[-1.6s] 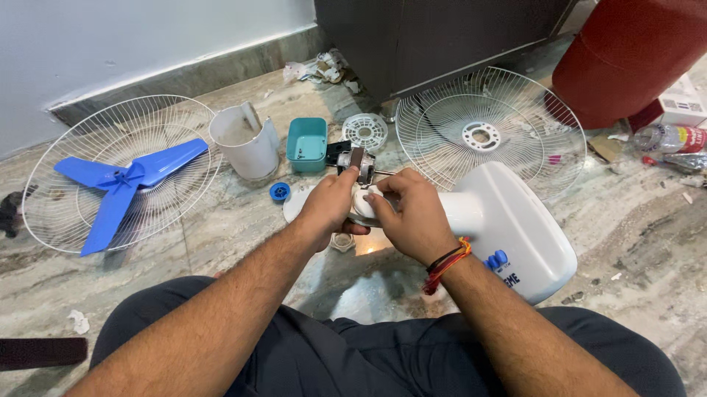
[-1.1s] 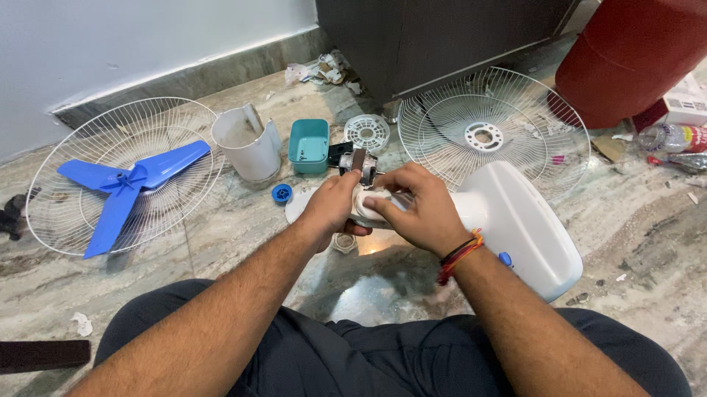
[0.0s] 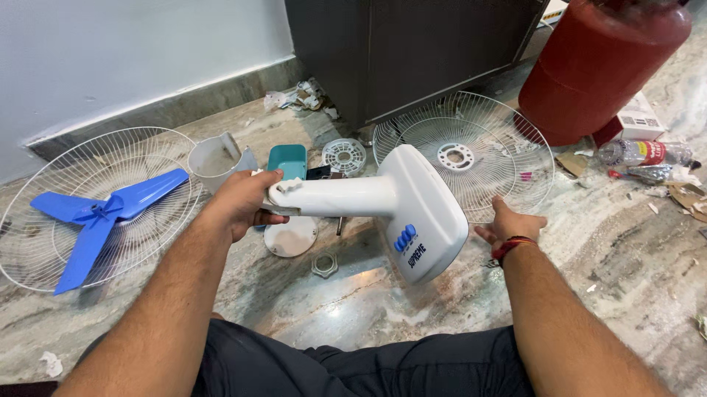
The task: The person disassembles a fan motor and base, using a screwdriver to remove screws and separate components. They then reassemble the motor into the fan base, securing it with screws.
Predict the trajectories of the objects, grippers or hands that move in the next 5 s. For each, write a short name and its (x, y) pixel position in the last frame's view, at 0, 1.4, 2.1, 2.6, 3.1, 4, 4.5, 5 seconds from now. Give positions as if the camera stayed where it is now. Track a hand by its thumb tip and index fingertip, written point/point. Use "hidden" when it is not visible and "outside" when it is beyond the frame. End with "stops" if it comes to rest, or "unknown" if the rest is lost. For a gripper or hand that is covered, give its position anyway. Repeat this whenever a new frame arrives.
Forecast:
white fan stand with base: (387, 201) (395, 205) (432, 239) (432, 225) stops
white wire grille with ring hub: (456, 157) (507, 196) (494, 197) stops
white plastic neck joint: (268, 196) (273, 196) (311, 199) hidden hidden hidden hidden hidden
small white plastic clip: (289, 187) (295, 190) hidden hidden (344, 208) (334, 210) (337, 209) (340, 208)
left hand: (279, 171)/(281, 185) (285, 173)/(286, 184) (330, 193)/(322, 201) (317, 183)/(324, 186) (318, 181)/(327, 184) (318, 186)/(331, 195) stops
right hand: (497, 202)/(533, 218) (553, 229)/(567, 227) (330, 213)/(358, 219) (337, 209)/(361, 211) (358, 195)/(347, 187) (333, 222)/(335, 220) (337, 213)/(337, 225) (349, 201)/(342, 222)

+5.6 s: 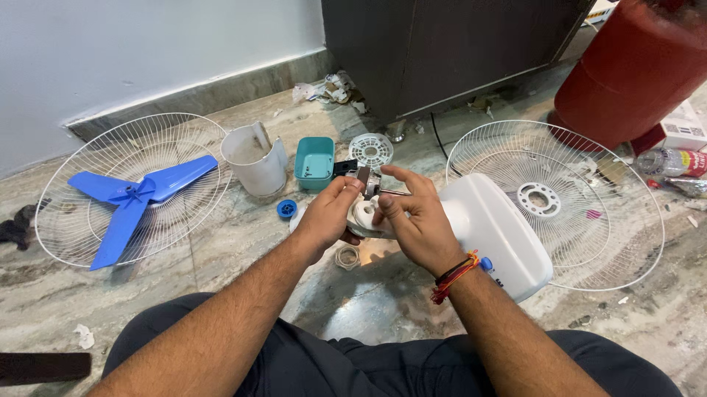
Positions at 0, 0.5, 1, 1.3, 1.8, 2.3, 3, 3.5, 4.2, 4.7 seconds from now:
white fan stand with base: (470, 225) (468, 226) (471, 224) (468, 226) (470, 225) (471, 225) (475, 227) (459, 233) (447, 245) (447, 245)
white plastic neck joint: hidden hidden hidden hidden hidden hidden hidden (336, 215) (333, 239) (331, 256)
small white plastic clip: (373, 204) (376, 205) (379, 206) (378, 205) (377, 203) (389, 195) (405, 185) (409, 193) (386, 215) (366, 206)
left hand: (353, 184)/(363, 192) (353, 183)/(364, 192) (354, 186)/(364, 193) (354, 185)/(365, 194) (355, 186)/(365, 193) (356, 189)/(366, 193) (358, 191)/(364, 196) (358, 219)/(338, 213) (353, 241)/(339, 227) (360, 206)/(361, 204)
right hand: (382, 199)/(378, 223) (377, 205)/(369, 219) (391, 187)/(389, 202) (380, 201)/(372, 219) (382, 201)/(374, 219) (377, 207)/(371, 214) (405, 193)/(410, 167) (400, 200)/(407, 193) (385, 219)/(389, 208) (381, 212)/(387, 188)

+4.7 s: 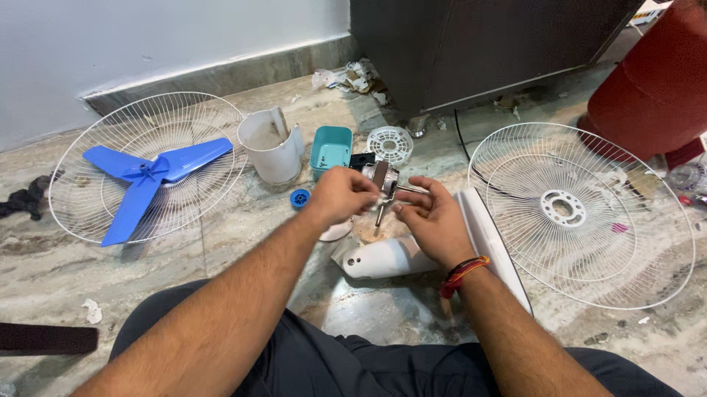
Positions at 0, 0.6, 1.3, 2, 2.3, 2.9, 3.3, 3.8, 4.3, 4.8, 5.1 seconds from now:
white fan stand with base: (470, 251) (466, 247) (471, 244) (480, 253) (477, 251) (476, 248) (478, 248) (480, 250) (450, 245) (442, 241) (444, 240)
white plastic neck joint: (341, 251) (341, 251) (345, 236) (343, 184) (343, 183) (345, 180) (345, 180) (348, 185) (336, 211) (339, 222) (341, 215)
left hand: (377, 200)/(377, 198) (341, 209)/(343, 208) (370, 214)/(359, 211) (363, 189)/(355, 186) (366, 189)/(357, 186) (368, 187)/(369, 193) (369, 184)/(370, 194) (374, 199)/(367, 198) (355, 218)/(351, 221) (363, 215)/(362, 221) (365, 208)/(365, 217)
right hand: (399, 209)/(407, 184) (391, 238)/(393, 217) (403, 267)/(395, 226) (406, 246)/(405, 196) (406, 249)/(405, 197) (404, 247)/(403, 198) (401, 244)/(404, 194) (399, 254)/(398, 199) (435, 193)/(436, 185) (428, 212)/(433, 205) (425, 199)/(437, 188)

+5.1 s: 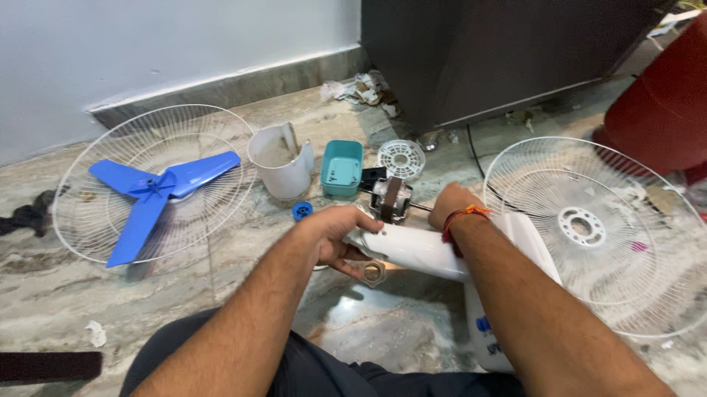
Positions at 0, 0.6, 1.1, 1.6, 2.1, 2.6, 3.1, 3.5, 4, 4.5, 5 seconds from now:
white fan stand with base: (464, 262) (479, 277) (487, 277) (494, 279) (497, 280) (497, 274) (502, 273) (499, 275) (493, 274) (481, 274) (480, 275)
green-handled screwdriver: (440, 222) (432, 223) (426, 210) (424, 213) (418, 215) (421, 211) (440, 231) (419, 226) (432, 204) (459, 199) (462, 218)
white plastic neck joint: (356, 232) (364, 211) (363, 211) (368, 208) (368, 207) (370, 208) (374, 205) (371, 206) (371, 204) (373, 196) (387, 191)
left hand: (382, 227)/(381, 234) (384, 214)/(383, 229) (382, 210)/(380, 226) (387, 209)/(386, 226) (388, 210)/(388, 226) (389, 210)/(388, 227) (392, 209)/(390, 223) (396, 213)/(392, 225) (393, 203)/(391, 220) (387, 201)/(383, 212) (402, 202)/(397, 210)
right hand: (441, 216)/(452, 205) (432, 230)/(430, 219) (423, 209)/(432, 194) (421, 208)/(430, 193) (406, 212)/(412, 199) (409, 210)/(415, 186) (406, 209)/(414, 196) (430, 200)/(450, 163) (441, 191)/(442, 180) (468, 188)/(472, 191) (452, 237)/(459, 231)

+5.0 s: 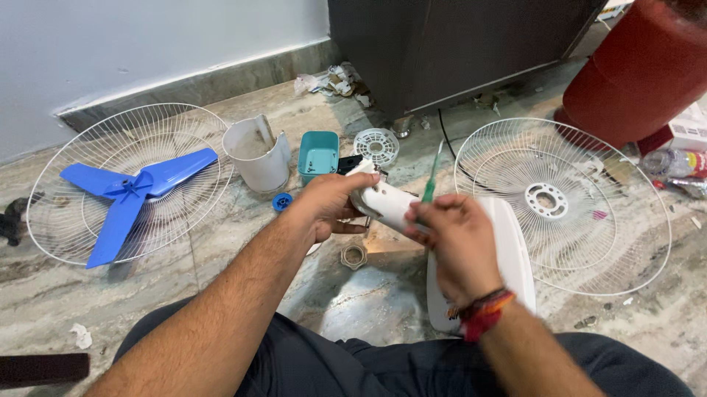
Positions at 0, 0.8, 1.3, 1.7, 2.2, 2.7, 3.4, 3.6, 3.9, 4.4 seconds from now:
green-handled screwdriver: (430, 187) (359, 224) (361, 219) (363, 218) (388, 241) (430, 175) (385, 182) (376, 182) (361, 177) (374, 189)
left hand: (374, 179)/(371, 189) (383, 172)/(367, 191) (384, 174)/(373, 192) (388, 175)/(383, 194) (374, 173)/(368, 193) (375, 178)/(368, 188) (375, 177)/(370, 189) (371, 182)/(373, 184) (371, 183)/(373, 184) (369, 173)/(370, 183)
right hand: (424, 208)/(431, 203) (355, 240)/(351, 232) (357, 231)/(355, 220) (358, 225)/(357, 213) (386, 256)/(394, 257) (412, 186)/(410, 188) (382, 192)/(383, 178) (379, 191)/(385, 177) (372, 193)/(390, 180) (371, 197)/(382, 184)

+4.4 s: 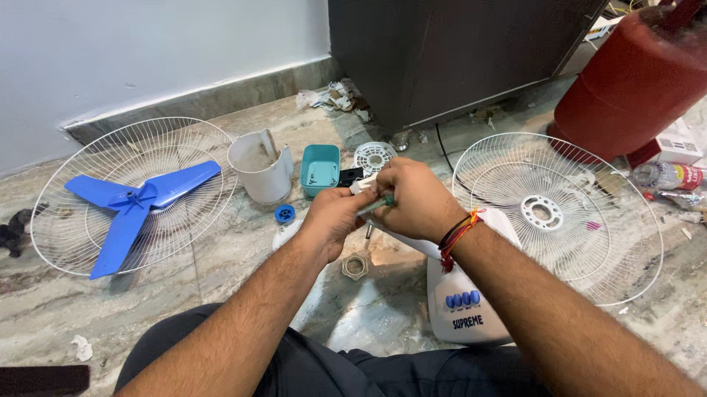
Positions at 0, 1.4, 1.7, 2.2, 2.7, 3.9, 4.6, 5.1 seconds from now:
white fan stand with base: (458, 254) (465, 253) (498, 253) stops
green-handled screwdriver: (379, 203) (460, 195) (467, 197) (466, 201) (457, 197) (448, 184) (439, 192) (442, 205)
white plastic neck joint: (361, 186) (375, 206) (402, 215) (406, 227) (334, 217) hidden (330, 204) (330, 204)
short metal pin: hidden (435, 214) (448, 220) (445, 221) (422, 215) hidden (322, 172) (328, 162)
left hand: (373, 187)/(374, 197) (370, 215)/(361, 221) (396, 223)/(387, 222) (400, 233)/(391, 231) (320, 215)/(314, 223) (370, 184)/(367, 178) (308, 176)/(313, 168) (399, 206)/(396, 200)
right hand: (375, 210)/(386, 198) (443, 206)/(444, 213) (455, 210)/(453, 217) (455, 217)/(458, 222) (432, 209)/(447, 217) (432, 181)/(432, 201) (427, 194)/(434, 209) (444, 211)/(444, 204)

